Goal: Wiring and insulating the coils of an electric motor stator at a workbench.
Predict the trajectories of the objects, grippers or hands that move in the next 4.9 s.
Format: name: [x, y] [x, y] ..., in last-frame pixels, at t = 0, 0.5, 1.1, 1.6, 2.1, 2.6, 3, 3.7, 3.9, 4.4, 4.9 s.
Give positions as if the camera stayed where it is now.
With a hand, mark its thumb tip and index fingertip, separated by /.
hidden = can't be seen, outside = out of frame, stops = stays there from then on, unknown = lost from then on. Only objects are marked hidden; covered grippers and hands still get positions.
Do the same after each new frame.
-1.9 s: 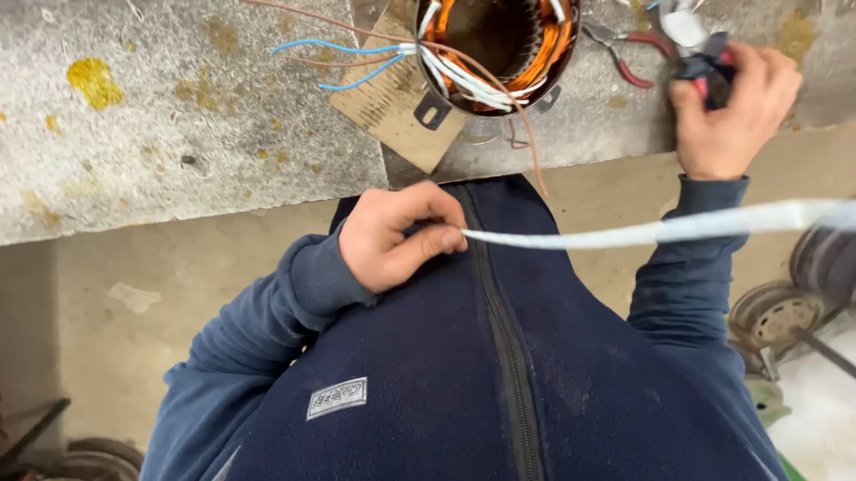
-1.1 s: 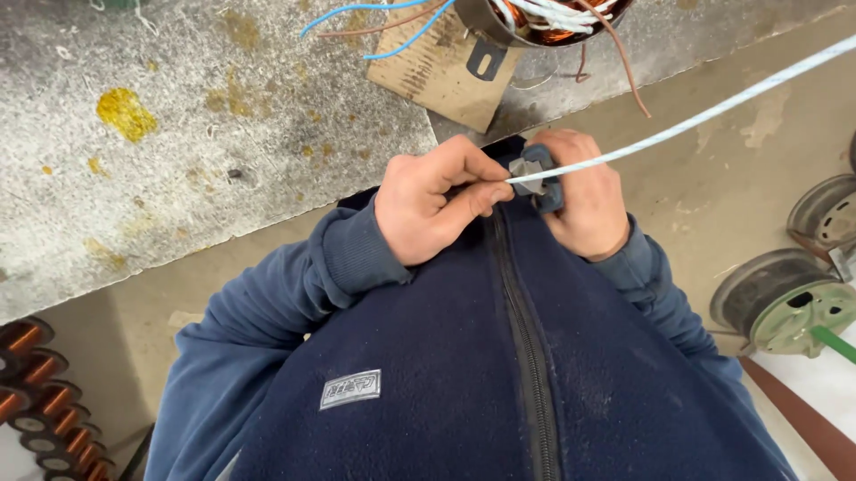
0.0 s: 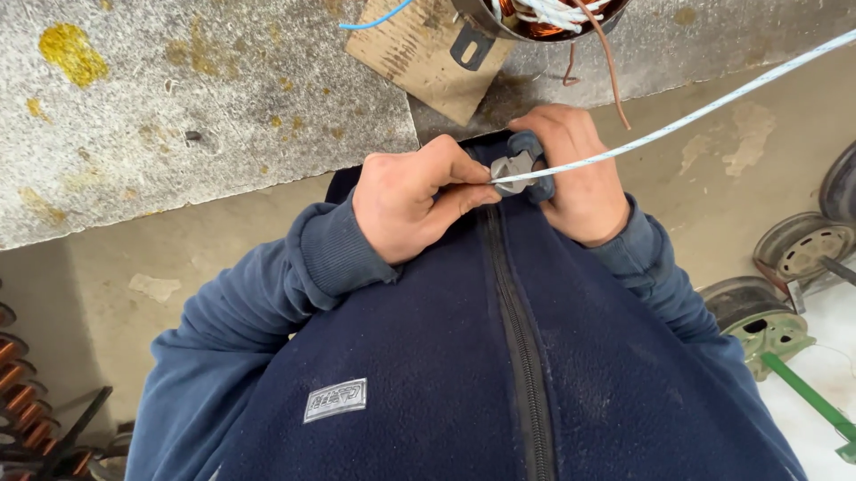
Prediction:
long white insulating sleeve: [682, 122] [694, 114] [675, 96] [334, 12] outside stops
red and navy handled cutting pliers: [526, 168] [530, 170] [526, 170] [535, 149] [444, 108] [438, 103] [400, 79] [400, 79] [400, 79] hidden hidden
motor stator with copper coils: [542, 8] [542, 8] [542, 8] [542, 8] [542, 8] [542, 8] [542, 8] [542, 8] outside outside outside
short white insulating sleeve: hidden hidden hidden hidden hidden hidden hidden [448, 111] [403, 138] [350, 90] [356, 83]
long brown lead wire: [605, 47] [605, 47] [605, 47] [605, 47] [605, 47] [605, 47] [605, 47] [605, 47] outside outside outside
left hand: [490, 198]/[473, 178] [514, 210]/[525, 170] [504, 179]/[507, 173] [339, 127]/[344, 111] [278, 125]/[279, 76] [420, 175]/[416, 161] [454, 193]/[451, 167] [329, 123]/[367, 100] [317, 101]/[355, 82] [292, 58]/[327, 44] [288, 53]/[315, 39]
right hand: [532, 175]/[517, 123] [504, 168]/[522, 132] [510, 173]/[521, 143] [524, 154]/[544, 128] [445, 141]/[467, 91] [445, 131]/[458, 70] [451, 172]/[446, 133] [465, 140]/[451, 98] [425, 146]/[412, 125] [373, 103]/[363, 72] [376, 99]/[369, 68]

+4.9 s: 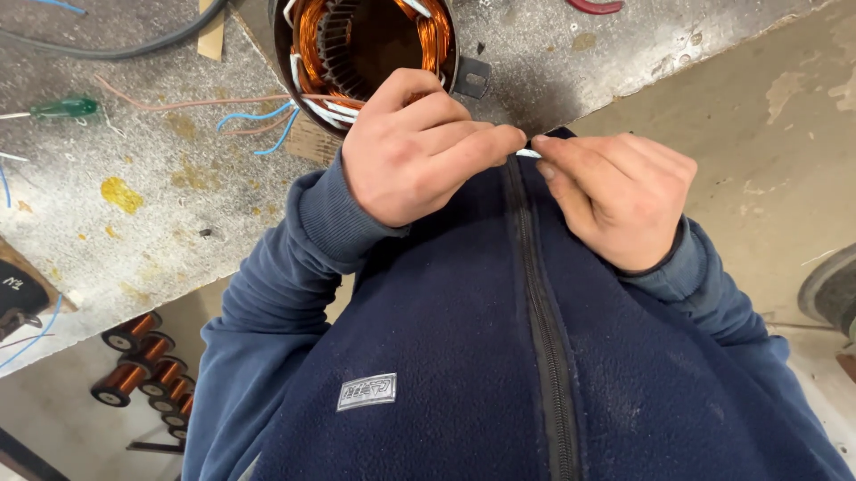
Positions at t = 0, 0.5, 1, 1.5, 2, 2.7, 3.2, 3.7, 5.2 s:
motor stator with copper coils: [366, 48] [371, 53] [371, 58] [367, 61] [367, 60] [357, 63] [351, 76] [360, 70] [428, 51]
short white insulating sleeve: [528, 154] [524, 155] [522, 156] [522, 158] [522, 158] [521, 174] [507, 165] [526, 179] [487, 168]
long brown lead wire: [314, 98] [314, 98] [312, 99] [309, 102] [306, 101] [295, 104] [284, 123] [294, 118] [306, 106]
left hand: [479, 151]/[507, 138] [477, 159]/[499, 149] [480, 160]/[503, 143] [483, 156]/[503, 145] [483, 159]/[499, 150] [444, 171]/[460, 156] [449, 173]/[469, 154] [458, 166]/[479, 152] [464, 162]/[474, 146]
right hand: [546, 162]/[545, 141] [535, 159]/[537, 144] [524, 155]/[530, 145] [526, 156]/[532, 146] [531, 157]/[532, 147] [525, 180]/[532, 159] [521, 163]/[517, 151] [545, 181]/[542, 159] [495, 180]/[503, 159]

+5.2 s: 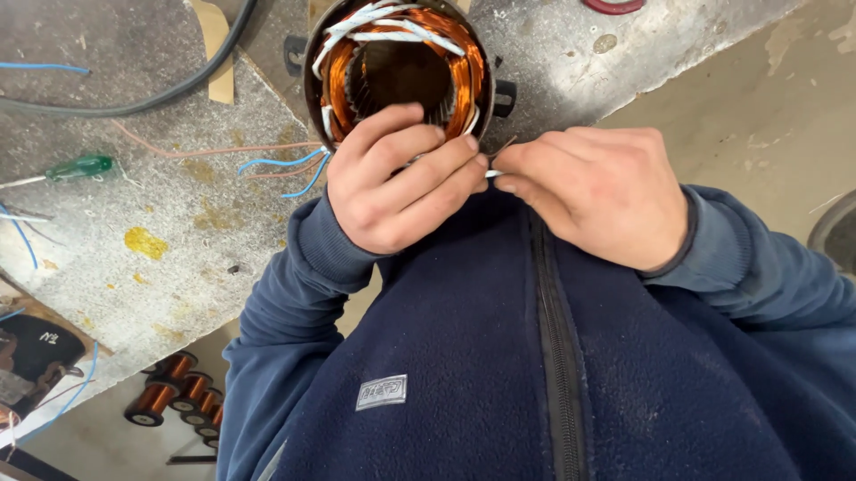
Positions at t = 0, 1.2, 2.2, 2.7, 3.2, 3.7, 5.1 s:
motor stator with copper coils: [399, 80] [423, 76] [429, 83] [423, 100] [403, 106] [396, 107] [378, 97]
short white insulating sleeve: [494, 174] [463, 155] [420, 151] [397, 149] [398, 146] [398, 144] [435, 113]
long brown lead wire: [301, 144] [275, 149] [275, 149] [370, 139] [240, 173] [238, 180] [241, 202]
left hand: [467, 172]/[474, 156] [433, 147]/[439, 117] [413, 137]/[439, 107] [342, 141]/[299, 79] [359, 148]/[345, 138] [362, 159]/[352, 156] [353, 162]/[336, 158]
right hand: [504, 184]/[509, 162] [485, 169]/[483, 138] [485, 154]/[463, 146] [452, 158]/[418, 140] [423, 152]/[389, 144] [423, 147]/[412, 140] [443, 114]/[435, 104]

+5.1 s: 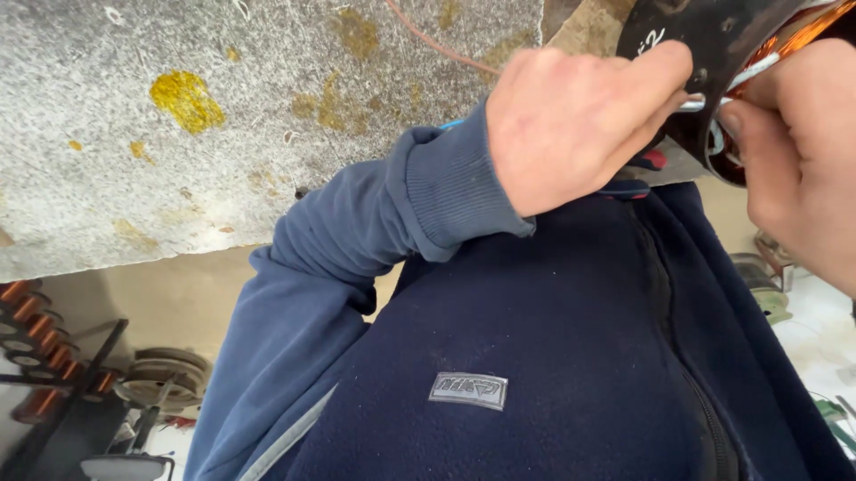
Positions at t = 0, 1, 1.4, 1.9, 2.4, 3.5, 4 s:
motor stator with copper coils: [742, 47] [734, 67] [739, 59] [753, 20] [744, 11] [735, 42] [762, 66]
short white insulating sleeve: [725, 102] [720, 119] [735, 108] [729, 87] [731, 86] [741, 87] [753, 110]
long brown lead wire: [468, 61] [485, 47] [479, 56] [468, 73] [452, 102] [428, 102] [413, 111]
left hand: [679, 104]/[666, 86] [642, 131]/[663, 93] [645, 129]/[675, 87] [641, 137]/[671, 95] [629, 109]/[636, 68] [657, 106]/[658, 84] [658, 87]/[661, 69]
right hand: [735, 109]/[741, 92] [743, 133]/[746, 124] [758, 135]/[764, 125] [740, 98]/[772, 106] [752, 102]/[762, 102] [750, 107]/[754, 111] [772, 136]/[778, 120]

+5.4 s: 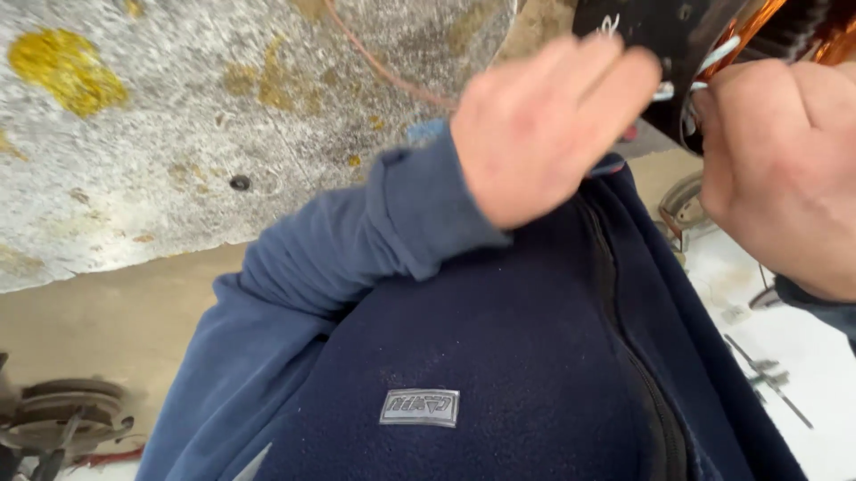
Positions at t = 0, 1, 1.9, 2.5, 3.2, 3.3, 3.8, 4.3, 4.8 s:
motor stator with copper coils: [722, 33] [710, 53] [752, 97] [739, 75] [712, 22] [733, 18] [837, 34] [804, 32] [723, 39]
long brown lead wire: [415, 91] [426, 111] [797, 178] [745, 174] [732, 138] [720, 134] [713, 156] [733, 158] [738, 149]
left hand: [615, 109]/[642, 77] [643, 129]/[660, 102] [655, 114]/[672, 105] [614, 88]/[610, 77] [548, 55]/[590, 9] [553, 69]/[598, 11] [719, 117]/[760, 97] [668, 138]/[746, 103] [592, 139]/[661, 105]
right hand: [715, 118]/[724, 123] [704, 103]/[728, 111] [779, 207]/[783, 195] [742, 184]/[754, 168] [741, 178]/[721, 118] [738, 165]/[730, 120] [722, 160]/[744, 154] [734, 157]/[772, 153] [734, 146]/[775, 153]

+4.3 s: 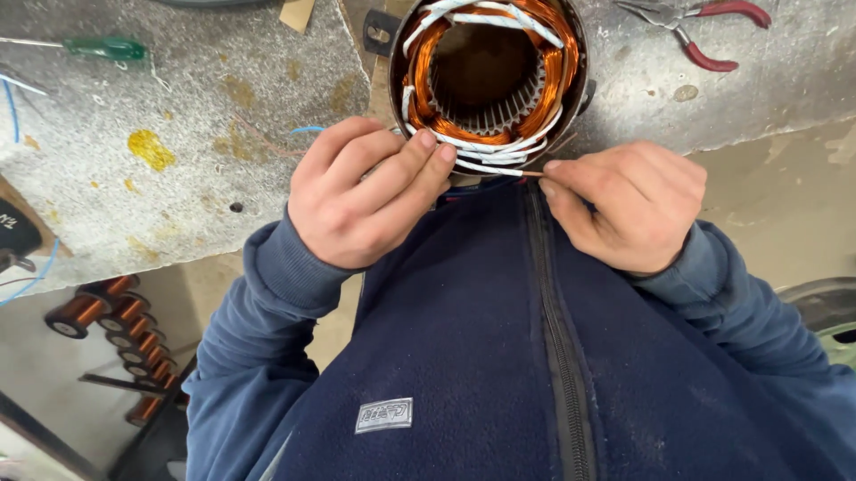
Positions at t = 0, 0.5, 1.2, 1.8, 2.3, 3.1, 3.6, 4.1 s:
motor stator with copper coils: [488, 77] [487, 81] [484, 85] [486, 87] [489, 90] [448, 105] [422, 67] [422, 55]
long brown lead wire: [532, 174] [532, 166] [543, 160] [515, 154] [519, 181] [307, 151] stops
left hand: [421, 178]/[450, 144] [411, 181]/[441, 148] [455, 151]/[450, 147] [453, 151]/[454, 144] [451, 166]/[487, 143] [458, 185]/[490, 174] [460, 186]/[459, 180] [462, 182]/[455, 172]
right hand: [546, 171]/[554, 165] [537, 162]/[559, 165] [561, 166]/[577, 155] [540, 163]/[552, 163] [542, 199]/[536, 179] [550, 159]/[547, 138] [587, 153]/[563, 150] [566, 159]/[551, 148]

